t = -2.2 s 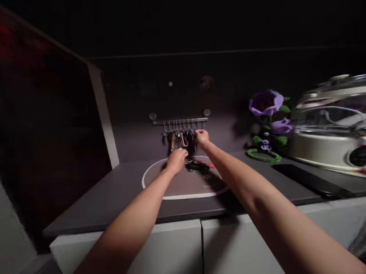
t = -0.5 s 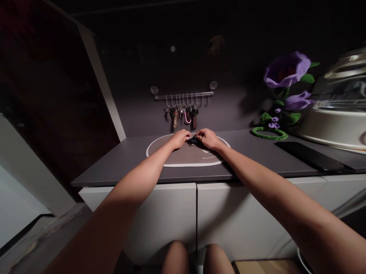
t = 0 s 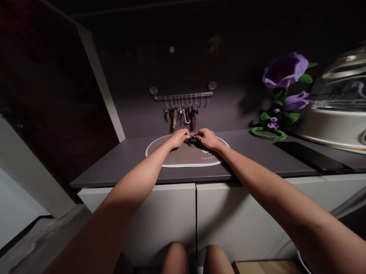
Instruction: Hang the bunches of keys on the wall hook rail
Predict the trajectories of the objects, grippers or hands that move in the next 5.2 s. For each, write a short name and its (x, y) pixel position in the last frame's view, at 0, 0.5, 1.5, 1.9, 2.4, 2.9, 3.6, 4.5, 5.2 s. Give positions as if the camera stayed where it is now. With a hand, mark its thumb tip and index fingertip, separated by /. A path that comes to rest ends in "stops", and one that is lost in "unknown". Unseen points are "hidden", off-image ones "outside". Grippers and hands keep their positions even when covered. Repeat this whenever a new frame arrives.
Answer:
black and green key bunch with carabiner: (193, 142) (192, 138) (191, 133) (191, 134) (191, 135) (192, 138) (194, 136) (204, 113) (205, 115)
left hand: (189, 137)/(189, 138) (188, 132)/(188, 133) (188, 122)/(189, 126) (188, 124)/(187, 124) (190, 124)/(188, 125) (192, 126)/(193, 125) (193, 123)/(192, 123) (192, 129)/(193, 133) (192, 129)/(193, 134)
right hand: (197, 137)/(194, 136) (196, 134)/(193, 133) (193, 132)/(194, 131) (193, 130)/(194, 130) (195, 128)/(195, 129) (196, 126)/(196, 128) (196, 123)/(197, 126) (206, 98)/(206, 103) (206, 103)/(206, 107)

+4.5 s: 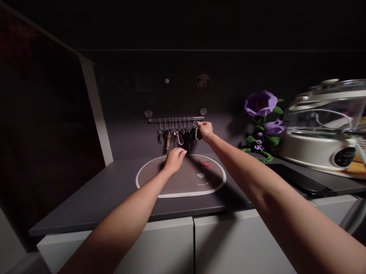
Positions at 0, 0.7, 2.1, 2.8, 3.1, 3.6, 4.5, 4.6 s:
key with red tag: (205, 164) (205, 164) (200, 162) (198, 163) (198, 163) (199, 163) (203, 132) (203, 131)
left hand: (185, 151)/(186, 156) (185, 152)/(186, 156) (189, 161)/(191, 162) (189, 163)/(191, 163) (189, 163)/(191, 164) (189, 161)/(191, 162) stops
right hand: (198, 122)/(197, 126) (198, 126)/(198, 129) (200, 160)/(201, 161) (198, 162)/(198, 162) (198, 162)/(198, 162) (196, 157)/(199, 159) (203, 125)/(205, 126) (203, 124)/(204, 124)

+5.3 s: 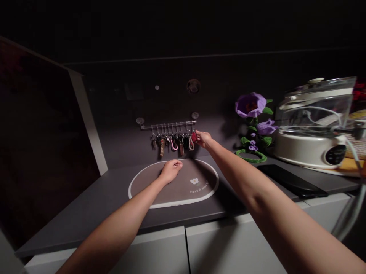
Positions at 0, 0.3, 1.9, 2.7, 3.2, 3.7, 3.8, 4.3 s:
small silver key bunch: (153, 141) (153, 141) (155, 142) (162, 138) hidden hidden hidden (148, 170)
key bunch with long tan fob: (162, 148) (162, 148) (162, 148) (170, 144) (167, 153) (162, 162) (159, 171) (141, 182)
silver keys on a ring: (168, 143) (168, 143) (168, 143) (169, 138) (164, 146) (160, 155) (159, 163) (153, 172)
key bunch with pink carabiner: (174, 145) (174, 145) (174, 145) (172, 140) (168, 151) (164, 163) (163, 166) (161, 174)
key bunch with dark reddish-brown fob: (181, 147) (181, 147) (181, 147) (177, 145) (173, 132) (168, 168) (167, 171) (170, 175)
black and green key bunch with carabiner: (189, 143) (189, 143) (187, 141) (180, 139) (176, 125) (169, 156) (170, 162) (179, 174)
key with red tag: (194, 137) (194, 138) (192, 137) (191, 133) (190, 122) (190, 137) (190, 141) (189, 161)
left hand: (181, 165)/(183, 166) (184, 169)/(180, 157) (161, 136)/(158, 137) (157, 133)/(167, 131) unknown
right hand: (195, 132)/(195, 133) (196, 143)/(200, 138) (189, 132)/(194, 131) (186, 128)/(190, 128) (183, 118)/(189, 117) (174, 143)/(172, 143) (172, 150)/(173, 152) (183, 164)/(185, 158)

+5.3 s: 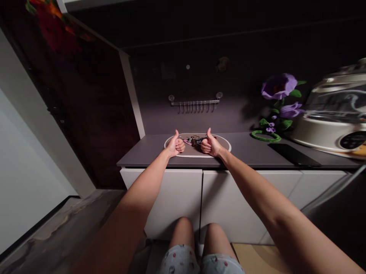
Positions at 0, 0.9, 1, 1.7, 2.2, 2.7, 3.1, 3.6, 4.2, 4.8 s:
small silver key bunch: hidden (177, 141) (177, 141) (175, 143) (176, 140) (179, 136) (179, 135) (181, 130) (180, 114) (181, 116)
left hand: (175, 129)/(175, 144) (178, 137)/(179, 138) (177, 139)/(178, 140) (175, 140)/(177, 141) (176, 137)/(177, 137) (178, 134)/(178, 134) (179, 133)/(177, 133) (177, 133)/(177, 133) (175, 134)/(177, 135) (174, 134)/(176, 135)
right hand: (209, 129)/(211, 144) (182, 135)/(182, 136) (181, 137)/(182, 139) (178, 144)/(177, 145) (177, 140)/(179, 141) (179, 134)/(181, 135) (179, 132)/(181, 134) (181, 125)/(184, 126) (181, 109)/(182, 110) (182, 113)/(183, 113)

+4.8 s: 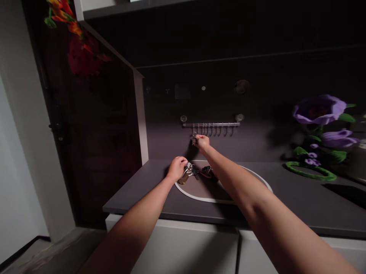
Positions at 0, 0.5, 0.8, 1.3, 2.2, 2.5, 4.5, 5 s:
small dark-headed key bunch: hidden hidden hidden (195, 171) (193, 170) (194, 170) (198, 138) (198, 139)
left hand: (185, 162)/(188, 164) (185, 161)/(188, 163) (186, 163)/(188, 165) (190, 169)/(192, 170) (191, 165)/(192, 166) (192, 163)/(192, 164) (189, 166)/(191, 169) (189, 165)/(191, 169)
right hand: (195, 136)/(196, 137) (194, 146)/(196, 145) (195, 163)/(194, 163) (200, 173)/(196, 172) (196, 165)/(193, 165) (195, 161)/(193, 159) (200, 132)/(200, 133) unknown

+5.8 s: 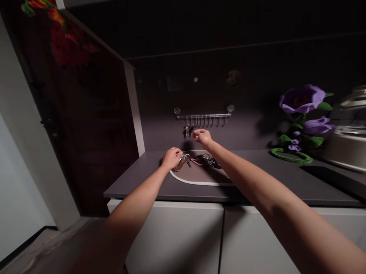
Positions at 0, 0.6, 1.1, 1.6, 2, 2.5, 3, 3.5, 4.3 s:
key bunch with long tan fob: (180, 165) (180, 165) (180, 166) (181, 166) (180, 164) (181, 164) (185, 161) (188, 159) (198, 151)
left hand: (180, 153)/(182, 154) (180, 154)/(181, 155) (180, 158)/(181, 157) (180, 157)/(182, 158) (178, 153)/(181, 151) (178, 150)/(181, 146) (179, 149)/(182, 147) (184, 152)/(185, 150) (185, 152)/(186, 155)
right hand: (195, 133)/(194, 133) (191, 154)/(190, 155) (189, 157)/(187, 157) (189, 157)/(187, 156) (188, 156)/(187, 155) (188, 151)/(186, 154) (188, 147)/(189, 149) (190, 144)/(191, 146) (198, 138)/(198, 141)

